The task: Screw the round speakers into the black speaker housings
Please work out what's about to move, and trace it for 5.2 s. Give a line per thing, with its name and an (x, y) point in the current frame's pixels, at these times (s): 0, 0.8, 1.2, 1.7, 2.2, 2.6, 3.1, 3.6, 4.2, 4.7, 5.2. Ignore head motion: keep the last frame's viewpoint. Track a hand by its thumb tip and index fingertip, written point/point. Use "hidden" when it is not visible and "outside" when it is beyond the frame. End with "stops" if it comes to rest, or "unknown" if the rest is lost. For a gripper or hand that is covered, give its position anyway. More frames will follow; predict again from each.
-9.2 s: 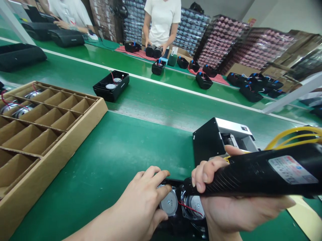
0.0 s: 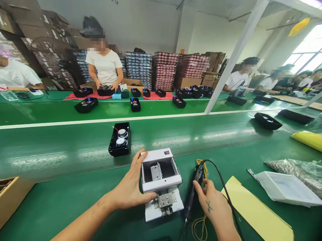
black electric screwdriver: (194, 189) (233, 192) (229, 204) (216, 240) outside outside (201, 218) (195, 212) (205, 230) outside outside
black and white screw feeder machine: (161, 182) (162, 179) (160, 175) stops
left hand: (152, 193)/(148, 154) (157, 192)/(150, 156) (152, 201)/(138, 156) outside outside outside outside outside outside outside outside
right hand: (197, 178)/(202, 181) (240, 189)/(225, 176) unknown

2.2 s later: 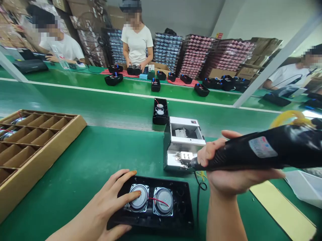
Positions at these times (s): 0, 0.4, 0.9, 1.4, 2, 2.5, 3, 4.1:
black electric screwdriver: (254, 151) (251, 151) (241, 139) (234, 137) (238, 156) (192, 157) (149, 157) (133, 160)
left hand: (121, 218)/(138, 194) (121, 218)/(139, 195) (123, 217)/(140, 198) (122, 220)/(140, 199) (133, 233)/(143, 207) (128, 230)/(140, 206) (130, 235)/(140, 207) (131, 233)/(141, 205)
right hand: (313, 173)/(225, 134) (308, 171)/(227, 131) (308, 156)/(219, 125) (284, 153)/(211, 127) outside/(233, 125) unknown

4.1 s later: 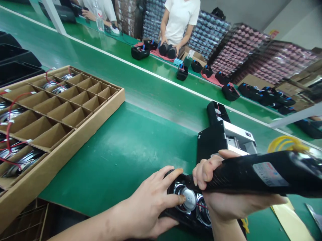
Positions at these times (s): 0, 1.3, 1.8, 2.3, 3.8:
black electric screwdriver: (254, 175) (242, 177) (240, 176) (238, 176) (247, 180)
right hand: (293, 202)/(224, 154) (318, 208)/(240, 147) unknown

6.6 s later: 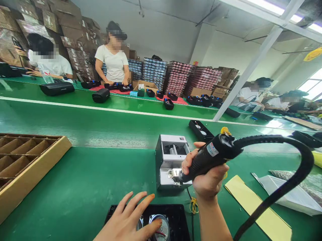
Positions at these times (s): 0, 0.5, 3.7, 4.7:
black electric screwdriver: (207, 157) (234, 169) (226, 174) (213, 163)
left hand: (141, 219)/(159, 218) (159, 238)/(154, 236) (149, 232)/(147, 238) outside/(158, 234)
right hand: (229, 166)/(196, 145) (276, 188)/(212, 149) (277, 179)/(223, 147) (250, 179)/(200, 149)

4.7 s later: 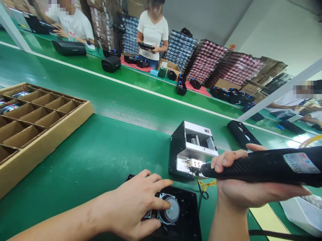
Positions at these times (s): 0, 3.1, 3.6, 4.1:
black electric screwdriver: (267, 167) hidden hidden (286, 193)
left hand: (160, 223)/(170, 212) outside/(166, 206) outside/(166, 207) (132, 237)/(155, 202)

